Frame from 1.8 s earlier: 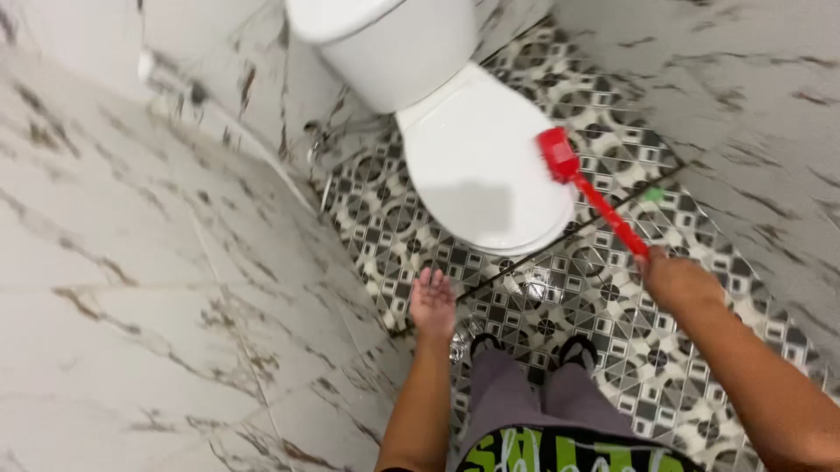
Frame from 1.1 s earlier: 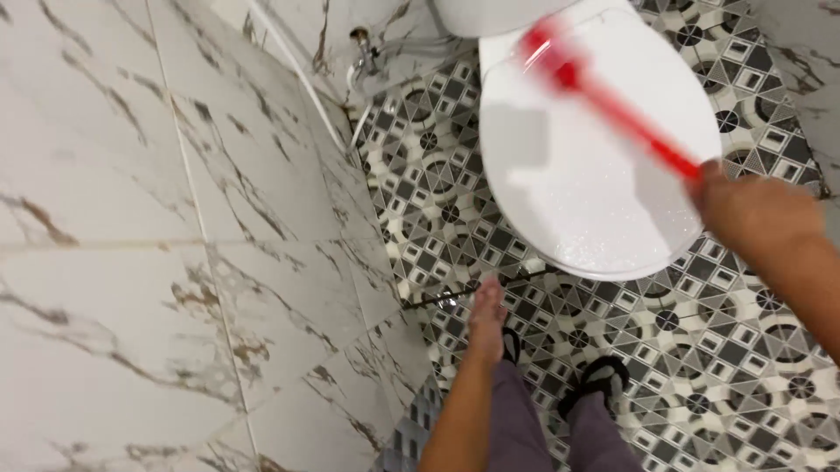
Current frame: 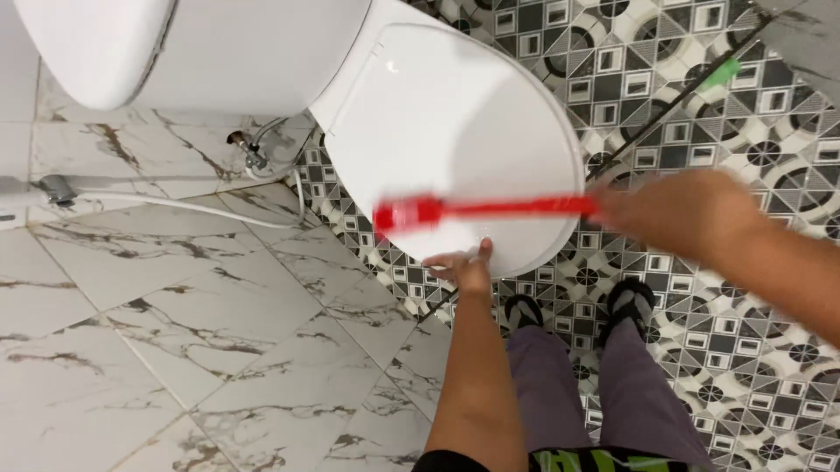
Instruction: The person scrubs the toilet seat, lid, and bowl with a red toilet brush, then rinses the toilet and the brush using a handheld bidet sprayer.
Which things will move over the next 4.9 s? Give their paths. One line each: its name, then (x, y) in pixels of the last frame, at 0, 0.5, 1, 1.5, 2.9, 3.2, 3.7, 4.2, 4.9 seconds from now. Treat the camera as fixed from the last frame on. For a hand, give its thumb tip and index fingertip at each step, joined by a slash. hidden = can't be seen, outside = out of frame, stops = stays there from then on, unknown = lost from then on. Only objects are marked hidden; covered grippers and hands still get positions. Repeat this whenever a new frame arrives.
red toilet brush: (492, 208) (592, 152) (593, 142) (481, 256) outside outside outside outside outside
left hand: (489, 241)/(421, 265) (470, 228)/(404, 255) (451, 275)/(413, 273) (433, 296)/(405, 276) (386, 254)/(370, 243) (375, 257)/(364, 245) (373, 250)/(362, 238) (378, 255)/(367, 243) (377, 269)/(363, 256)
right hand: (631, 192)/(624, 139) (743, 206)/(774, 187) (695, 228)/(733, 206) (579, 263)/(590, 237) outside outside outside outside outside

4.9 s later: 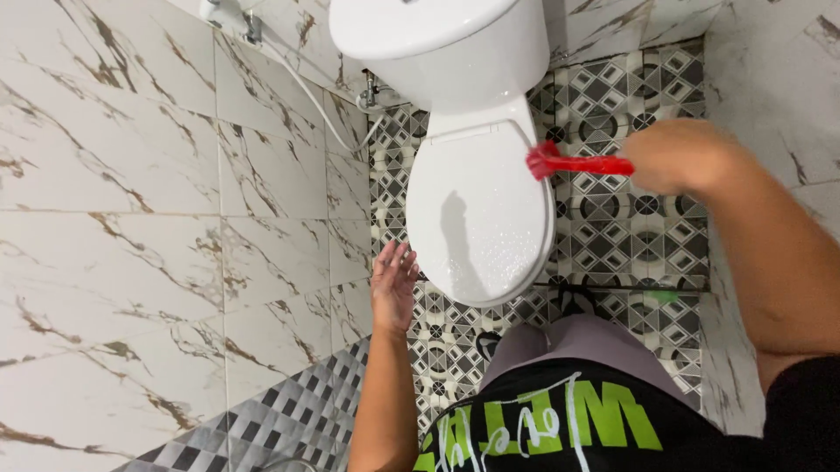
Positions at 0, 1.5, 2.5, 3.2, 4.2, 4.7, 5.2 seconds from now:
red toilet brush: (584, 164) (621, 216) (608, 235) (593, 273) (525, 359) (505, 352) (488, 346)
left hand: (394, 260)/(392, 242) (393, 368)/(390, 343) (491, 358)/(484, 331) (561, 387)/(536, 342) (536, 431)/(513, 427) (515, 423)/(510, 425) (490, 392)/(484, 405)
right hand: (644, 172)/(640, 173) (672, 210)/(662, 209) (673, 231)/(670, 237) (648, 258)/(633, 250) (522, 320)/(521, 323) (504, 313)/(503, 314) (488, 312)/(488, 315)

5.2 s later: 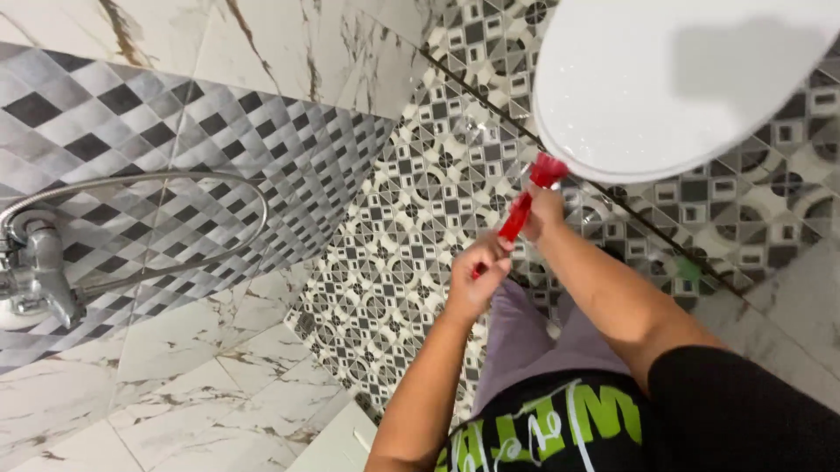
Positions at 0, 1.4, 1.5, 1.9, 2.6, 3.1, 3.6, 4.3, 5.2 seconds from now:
red toilet brush: (518, 216) (448, 20) (453, 1) outside outside outside outside outside outside
left hand: (508, 262)/(491, 272) outside/(347, 24) outside/(357, 11) outside outside outside outside outside outside
right hand: (530, 183)/(525, 187) (503, 23)/(501, 25) (504, 2)/(500, 6) outside outside outside outside outside outside

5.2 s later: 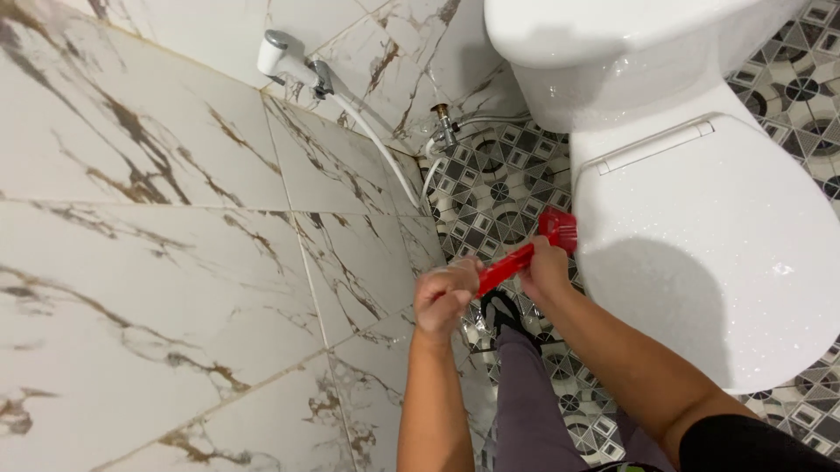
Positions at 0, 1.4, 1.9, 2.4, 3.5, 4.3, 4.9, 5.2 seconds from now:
red toilet brush: (516, 261) (568, 374) (622, 436) (676, 456) (757, 463) outside outside outside
left hand: (463, 295)/(450, 306) (562, 431)/(561, 446) outside outside outside outside outside outside
right hand: (535, 236)/(528, 241) (558, 333)/(561, 336) (600, 372)/(600, 369) (632, 392)/(633, 387) (692, 368)/(695, 372) (747, 296)/(734, 295) (779, 235)/(756, 221) (748, 202)/(726, 185)

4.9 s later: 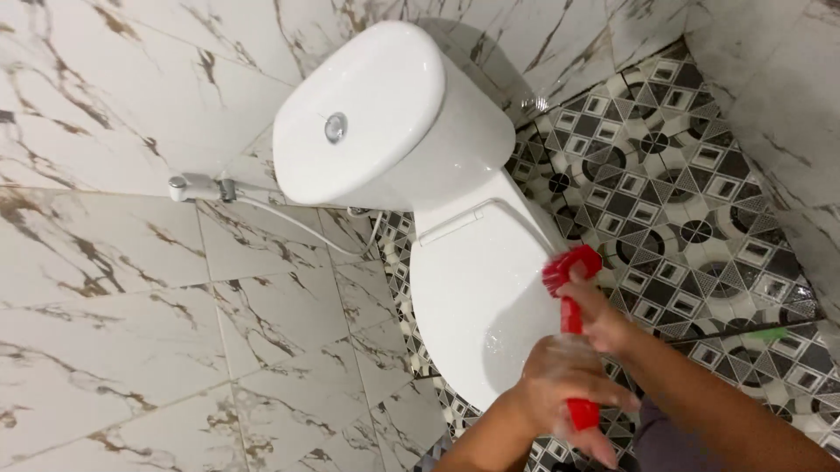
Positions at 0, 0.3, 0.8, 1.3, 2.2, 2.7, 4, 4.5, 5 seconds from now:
red toilet brush: (572, 325) (552, 297) (495, 223) (519, 252) (512, 253) (462, 286) (546, 354) (532, 404) (606, 373)
left hand: (611, 429)/(616, 386) (598, 395)/(589, 364) (515, 265)/(492, 263) (582, 359)/(552, 337) (445, 447)/(439, 432) outside (303, 451)/(304, 438) (319, 458)/(321, 442) outside
right hand: (563, 291)/(558, 276) (539, 262)/(534, 245) (494, 204)/(496, 202) (515, 254)/(510, 269) (574, 285)/(589, 260) (516, 300)/(526, 275) (590, 433)/(601, 395) outside/(612, 434) (661, 450)/(686, 430)

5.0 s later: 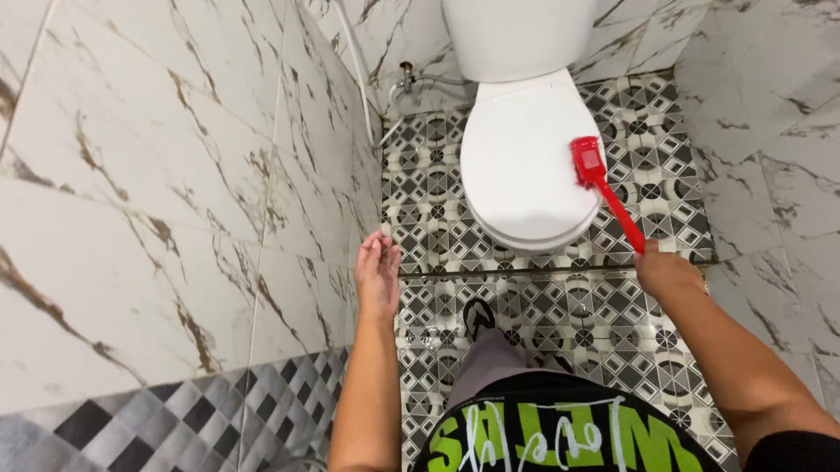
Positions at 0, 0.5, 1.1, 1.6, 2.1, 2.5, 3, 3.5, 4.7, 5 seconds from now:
red toilet brush: (613, 202) (602, 251) (591, 256) (609, 212) (519, 193) (504, 186) (547, 148) (549, 150) (619, 119) (611, 125)
left hand: (376, 247)/(379, 238) (380, 271)/(384, 261) (388, 270)/(393, 260) (380, 260)/(385, 253) (339, 187)/(345, 183) (363, 165)/(368, 162) (373, 159)/(384, 159) (394, 153)/(404, 154) (544, 229)/(531, 186) (543, 231)/(529, 191)
right hand: (638, 254)/(652, 251) (669, 294)/(681, 286) (658, 295)/(671, 288) (648, 266)/(664, 268) (562, 228)/(577, 229) (544, 229)/(559, 232) (553, 192)/(567, 200) (569, 214)/(581, 198) (660, 140)/(656, 146) (657, 158)/(657, 165)

